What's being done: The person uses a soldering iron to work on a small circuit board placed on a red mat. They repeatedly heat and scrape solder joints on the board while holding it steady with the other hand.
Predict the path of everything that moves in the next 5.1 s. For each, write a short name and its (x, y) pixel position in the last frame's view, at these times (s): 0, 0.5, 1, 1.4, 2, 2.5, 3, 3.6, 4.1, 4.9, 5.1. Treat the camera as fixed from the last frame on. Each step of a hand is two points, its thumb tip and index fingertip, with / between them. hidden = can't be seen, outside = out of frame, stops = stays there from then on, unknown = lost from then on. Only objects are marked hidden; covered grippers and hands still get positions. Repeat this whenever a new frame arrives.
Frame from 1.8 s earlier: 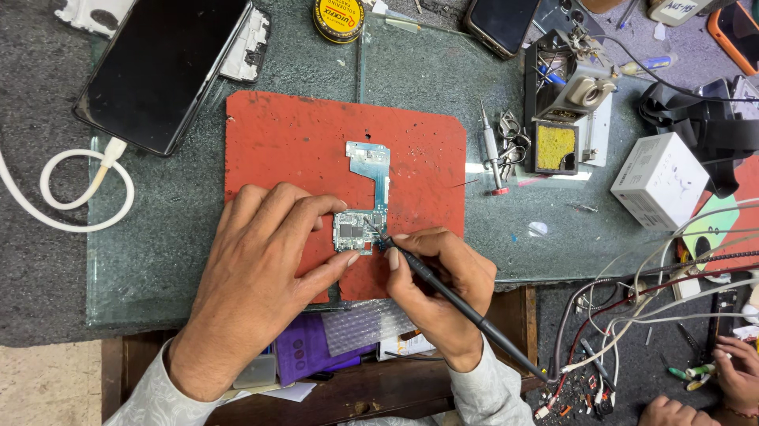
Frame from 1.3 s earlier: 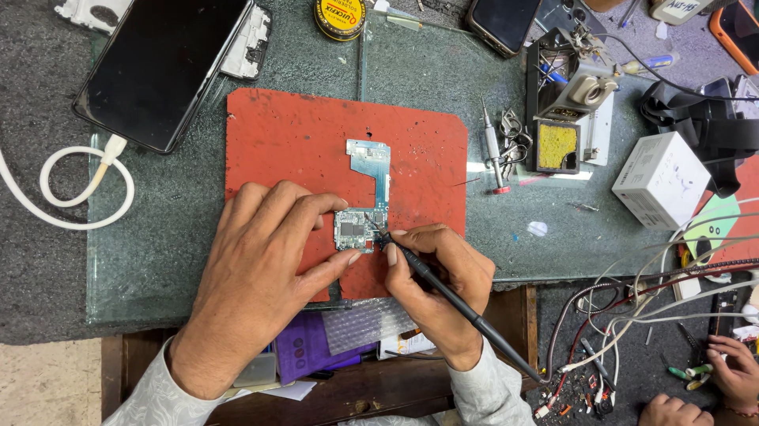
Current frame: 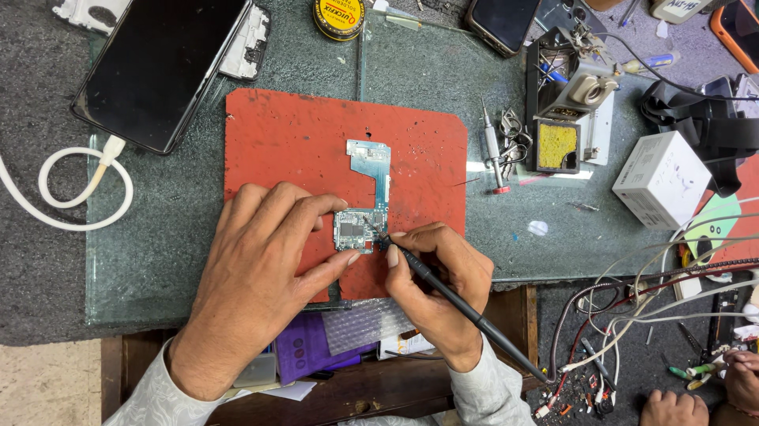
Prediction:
small blue circuit board: (370, 217) (371, 216) (371, 218) (371, 218) (359, 258) (352, 241) (351, 239) stops
black soldering iron: (451, 296) (451, 298) (451, 299) (452, 300) (504, 329) (454, 309) (443, 310) stops
left hand: (355, 264)/(339, 209) (355, 263)/(338, 208) (355, 264)/(339, 209) (355, 264)/(339, 210) (334, 241)/(346, 219) (343, 260)/(345, 194) stops
right hand: (394, 250)/(401, 240) (396, 253)/(403, 245) (396, 254)/(403, 250) (397, 256)/(404, 254) (479, 281)/(496, 272) (395, 262)/(405, 257) (387, 262)/(398, 260) (387, 259)/(398, 256) (392, 255)/(401, 253) (389, 258)/(397, 252) (387, 262)/(397, 257)

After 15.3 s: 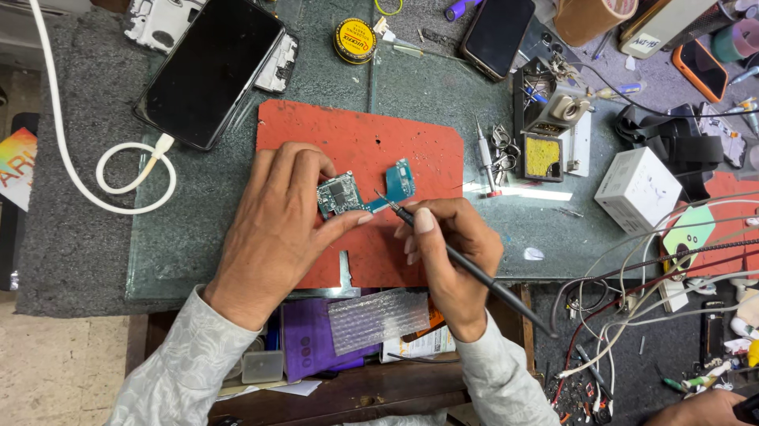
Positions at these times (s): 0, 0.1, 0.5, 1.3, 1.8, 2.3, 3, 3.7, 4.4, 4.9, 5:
black soldering iron: (458, 258) (452, 260) (417, 280) (407, 272) stops
left hand: (365, 225)/(327, 174) (362, 223)/(332, 163) (340, 244)/(351, 176) (340, 245)/(349, 179) stops
right hand: (421, 215)/(414, 212) (413, 218)/(411, 207) (371, 243)/(379, 233) (367, 240)/(374, 232) stops

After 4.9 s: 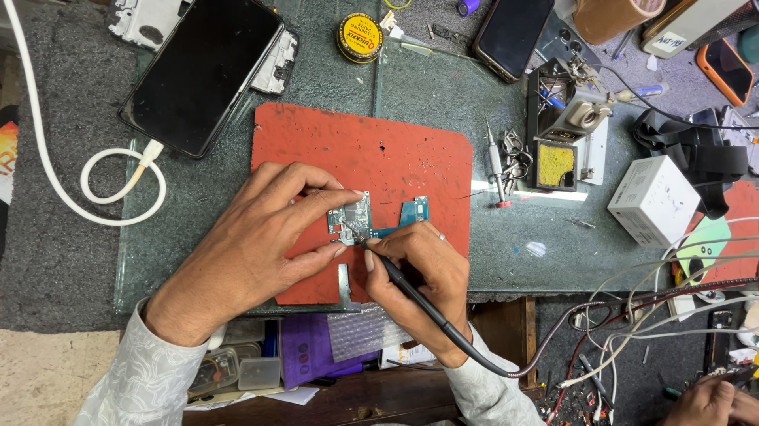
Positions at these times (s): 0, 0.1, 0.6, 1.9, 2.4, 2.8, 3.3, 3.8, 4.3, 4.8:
black soldering iron: (413, 292) (413, 292) (412, 292) (457, 267) (469, 267) (453, 272) (474, 270) stops
large black smartphone: (203, 72) (203, 72) (203, 72) (203, 72) (203, 72) (203, 72) (203, 72) (215, 54) (217, 48) (217, 46)
left hand: (341, 263)/(355, 199) (341, 263)/(354, 199) (340, 263)/(357, 199) (344, 261)/(355, 189) (343, 261)/(355, 190) (343, 261)/(354, 191) (344, 261)/(355, 189) (245, 83)/(199, 35) (241, 79)/(184, 19) (231, 86)/(184, 6)
right hand: (371, 258)/(378, 250) (371, 259)/(376, 250) (368, 258)/(374, 248) (412, 215)/(422, 211) (424, 212)/(431, 226) (413, 223)/(421, 220) (432, 214)/(438, 215) stops

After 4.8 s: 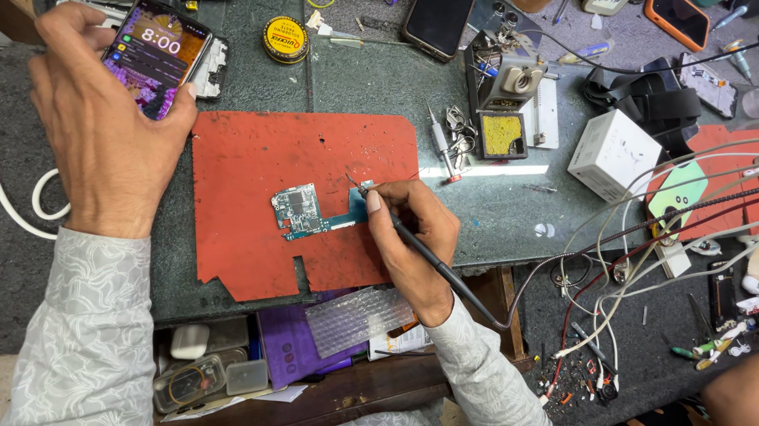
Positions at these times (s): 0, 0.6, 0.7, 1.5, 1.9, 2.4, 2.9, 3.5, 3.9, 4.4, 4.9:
black soldering iron: (416, 243) (415, 241) (418, 240) (403, 242) (401, 238) (396, 240) stops
left hand: (170, 106)/(101, 37) (286, 206)/(267, 160) (288, 241)/(281, 182) (300, 190)/(287, 151) (297, 199)/(280, 157) (300, 194)/(284, 157) (307, 196)/(291, 154) (303, 193)/(288, 164) (304, 193)/(289, 163) (304, 192)/(294, 162) (306, 193)/(297, 159)
right hand: (373, 195)/(378, 195) (366, 204)/(374, 186) (367, 205)/(374, 188) (344, 207)/(352, 200) stops

